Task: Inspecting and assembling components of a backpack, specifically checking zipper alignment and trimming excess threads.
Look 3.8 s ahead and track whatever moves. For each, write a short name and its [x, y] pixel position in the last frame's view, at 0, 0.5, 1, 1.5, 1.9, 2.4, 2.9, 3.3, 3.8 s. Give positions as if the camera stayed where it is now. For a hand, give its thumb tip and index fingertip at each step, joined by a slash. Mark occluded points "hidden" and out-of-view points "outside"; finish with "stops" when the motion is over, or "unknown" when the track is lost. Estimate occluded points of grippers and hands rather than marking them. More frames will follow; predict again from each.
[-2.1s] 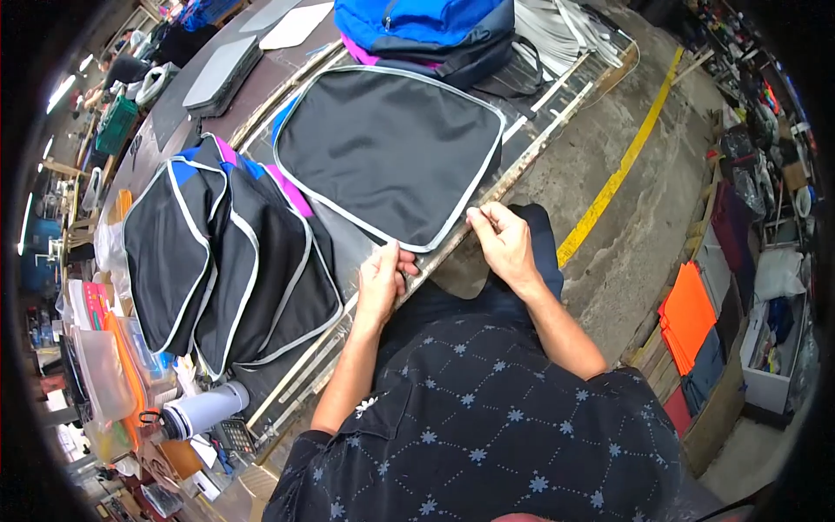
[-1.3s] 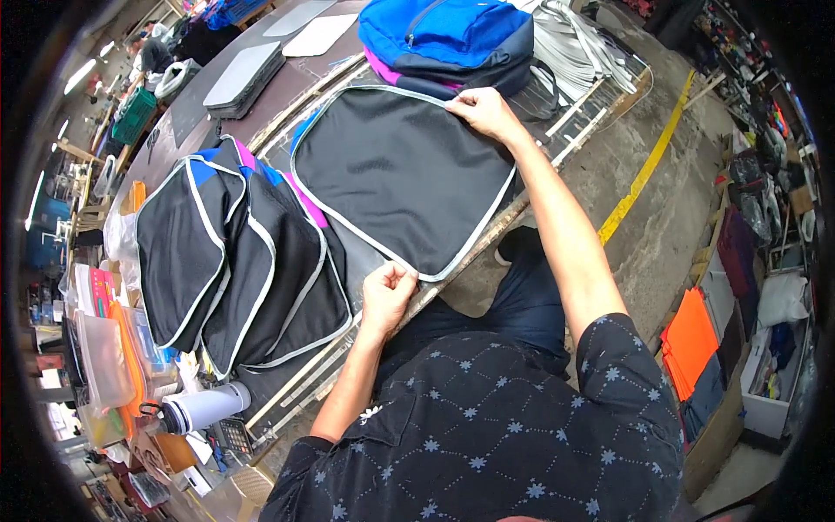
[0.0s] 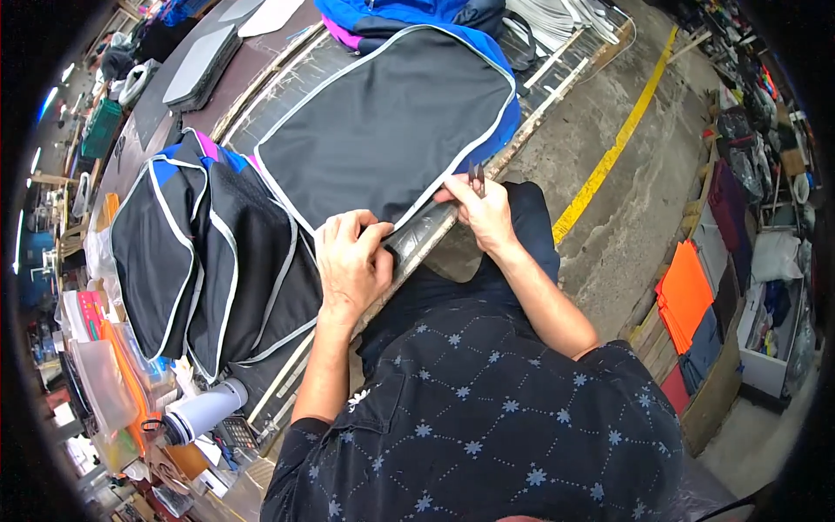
small metal thread snips: [476, 179] [475, 176] [472, 178] [471, 196] [462, 201] [451, 200] [468, 197] [461, 206] [452, 206]
left hand: [377, 242]/[387, 223] [423, 196]/[418, 187] [419, 187]/[417, 190] [431, 196]/[427, 191] [429, 193]/[425, 193] [434, 199]/[429, 197] [390, 189]/[392, 189] [420, 195]/[416, 191] [416, 198]/[414, 196]
right hand: [446, 177]/[443, 182] [449, 171]/[454, 184] [451, 179]/[452, 182] [459, 198]/[469, 180] [454, 205]/[463, 185] [453, 204]/[459, 196] [461, 200]/[468, 190] [452, 208]/[460, 193] [444, 210]/[452, 196]

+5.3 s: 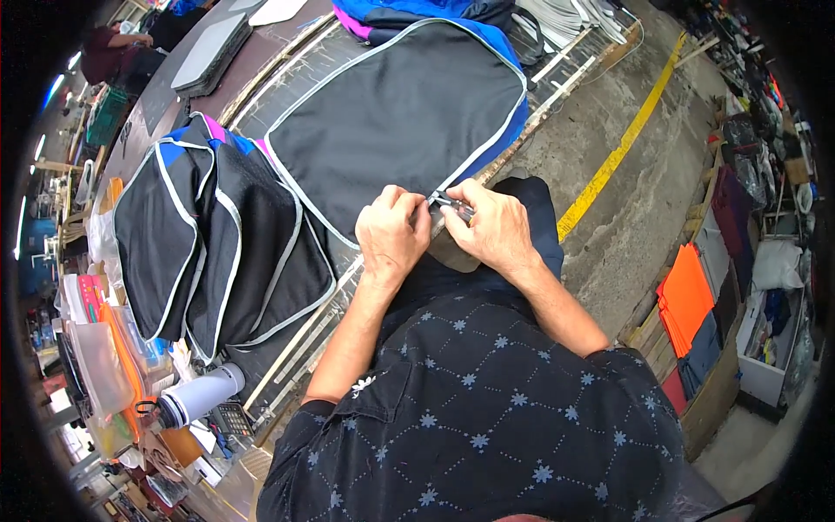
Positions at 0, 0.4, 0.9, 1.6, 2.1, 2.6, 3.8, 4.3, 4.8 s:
small metal thread snips: [454, 205] [451, 206] [444, 200] [457, 187] [458, 189] [471, 188] [465, 186] stops
left hand: [421, 202]/[418, 198] [413, 193]/[409, 196] [412, 195]/[409, 198] [416, 199]/[413, 187] [429, 199]/[424, 191] [415, 188]/[414, 190] [419, 193]/[419, 188] [417, 175]/[417, 173] [420, 179]/[416, 177]
right hand: [446, 207]/[454, 193] [442, 209]/[449, 194] [443, 207]/[449, 197] [441, 191]/[455, 181] [439, 194]/[438, 196] [455, 191]/[467, 172] [443, 188]/[442, 192] stops

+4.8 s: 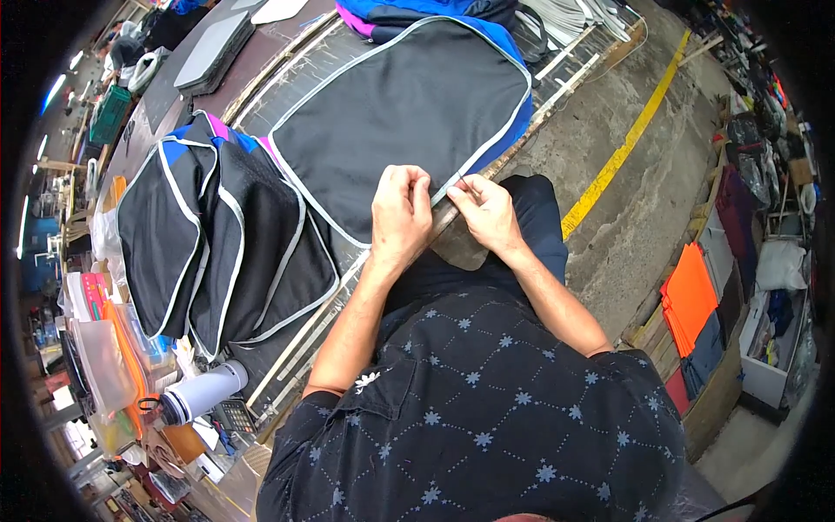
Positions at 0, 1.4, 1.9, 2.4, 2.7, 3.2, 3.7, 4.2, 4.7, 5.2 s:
small metal thread snips: [467, 185] [480, 178] [473, 183] [471, 184] [476, 183] [466, 185] [466, 188] [471, 191] [455, 193] [451, 192]
left hand: [424, 176]/[420, 175] [427, 175]/[427, 175] [429, 183]/[432, 168] [427, 185]/[428, 179] [424, 186]/[424, 176] [434, 190]/[434, 181] stops
right hand: [449, 190]/[450, 191] [464, 176]/[465, 178] [456, 183]/[457, 183] [455, 183]/[468, 166] [455, 186]/[470, 178] [448, 190]/[449, 191] [457, 190]/[468, 178] [463, 192]/[473, 186] [451, 195]/[460, 186] [450, 193]/[460, 186]

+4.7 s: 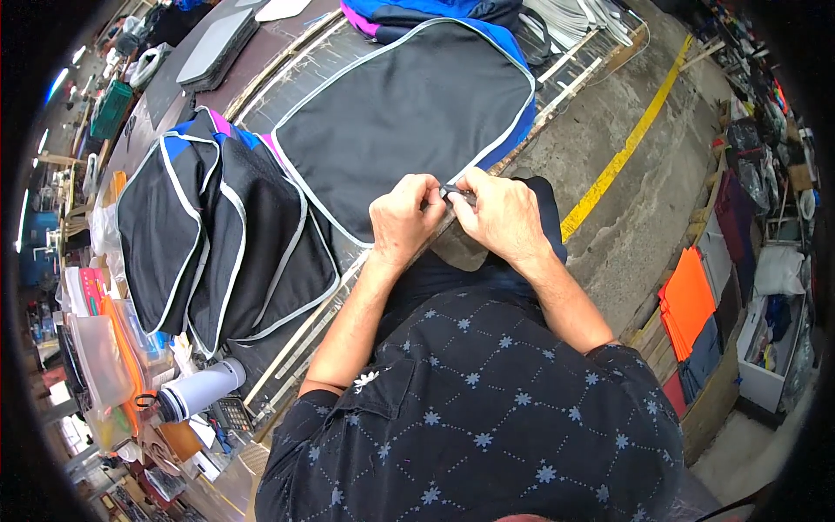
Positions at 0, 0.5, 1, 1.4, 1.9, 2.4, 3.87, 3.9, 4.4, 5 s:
small metal thread snips: [457, 193] [453, 192] [465, 191] [464, 191] [453, 196] [449, 196] [523, 163] [524, 164] [521, 163] [507, 176]
left hand: [433, 189]/[430, 184] [432, 189]/[431, 182] [430, 191]/[430, 182] [431, 193]/[430, 189] [430, 192]/[428, 189] [431, 192]/[429, 188] [470, 162]/[473, 150] [472, 161]/[475, 150] [477, 155]/[476, 152] [478, 163]/[479, 158]
right hand: [452, 195]/[462, 186] [452, 193]/[461, 187] [446, 192]/[449, 194] [447, 193]/[447, 192] [452, 201]/[463, 191] [448, 203]/[461, 198] [500, 154]/[500, 165] [500, 155]/[501, 165] [501, 159]/[503, 165] [496, 176]/[507, 166]

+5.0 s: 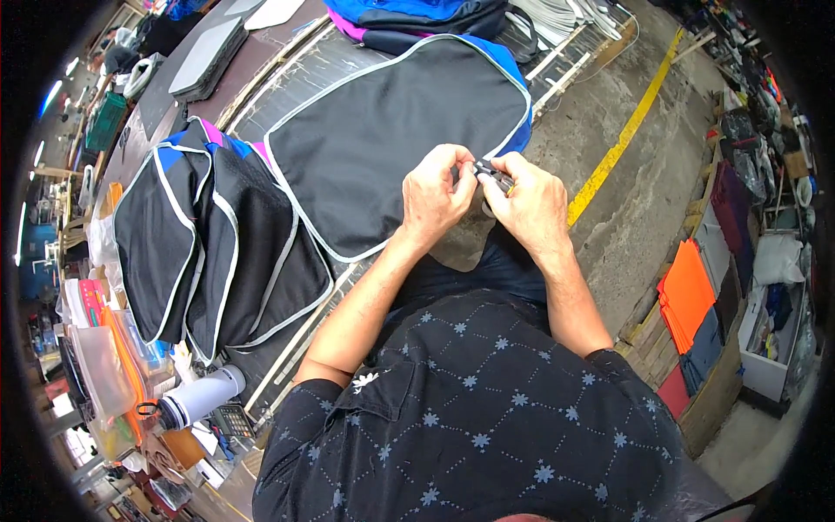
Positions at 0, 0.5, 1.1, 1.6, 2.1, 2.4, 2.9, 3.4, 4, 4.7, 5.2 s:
black inside-out backpack with gray trim: [395, 138] [395, 139] [396, 137] [395, 138] [395, 138] [396, 139] [395, 140] [396, 141] [397, 137] [396, 140] [383, 123]
small metal thread snips: [496, 175] [495, 173] [513, 157] [509, 160] [505, 171] [498, 169] [500, 170] hidden hidden hidden [434, 115]
left hand: [467, 163]/[467, 158] [469, 165]/[468, 162] [477, 160]/[476, 152] [470, 156]/[471, 159] [471, 160]/[472, 160] [476, 163]/[473, 162] [468, 159]/[469, 160] [288, 242]/[311, 252] [411, 226]/[406, 220] [304, 245]/[309, 254] [338, 226]/[342, 227]
right hand: [485, 175]/[496, 165] [488, 171]/[499, 165] [495, 155]/[495, 167] [494, 157]/[498, 164] [492, 171]/[503, 164] [492, 172]/[502, 165] [490, 171]/[501, 161] [471, 182]/[482, 192] [476, 172]/[480, 178] [455, 193]/[463, 210] [398, 130]/[409, 128]

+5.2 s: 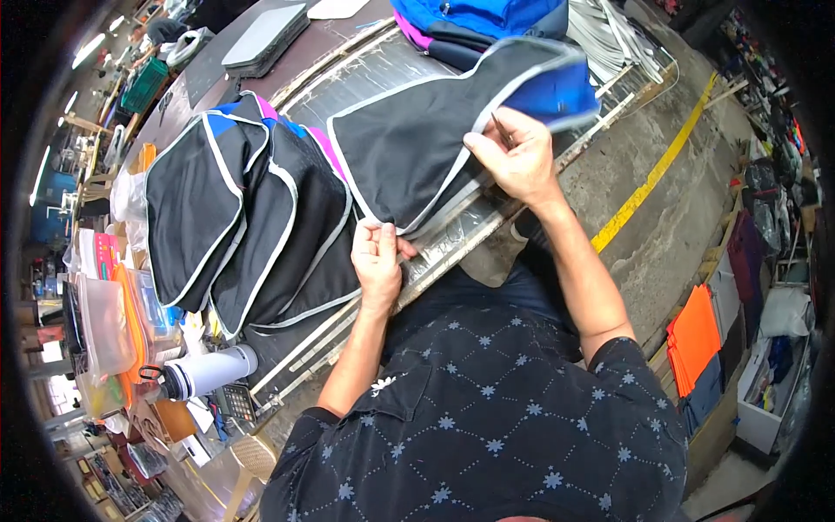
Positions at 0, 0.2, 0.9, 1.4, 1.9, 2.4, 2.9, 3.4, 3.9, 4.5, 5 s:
black inside-out backpack with gray trim: [450, 130] [436, 104] [454, 121] [456, 119] [458, 121] [458, 122] [458, 121] [457, 122] [455, 128] [495, 136] [503, 135]
small metal thread snips: [502, 132] [511, 152] [533, 209] [530, 210] [536, 214] [540, 224] [538, 234] [516, 233] [546, 216] [586, 211] [610, 208]
left hand: [387, 222]/[389, 224] [418, 223]/[414, 220] [491, 220]/[492, 219] [474, 211]/[475, 200] [477, 213]/[477, 211] [475, 211]/[473, 207] [481, 218]/[479, 214] [480, 218]/[477, 217] [401, 205]/[403, 223] [367, 207]/[378, 202] [403, 94]/[394, 93]
right hand: [467, 139]/[477, 139] [499, 108]/[503, 101] [507, 210]/[508, 219] [506, 211]/[507, 220] [511, 212]/[513, 226] [528, 222]/[537, 213] [523, 231]/[533, 222] [504, 232]/[514, 223] [523, 216]/[541, 201] [596, 191]/[596, 197] [597, 198]/[598, 204]

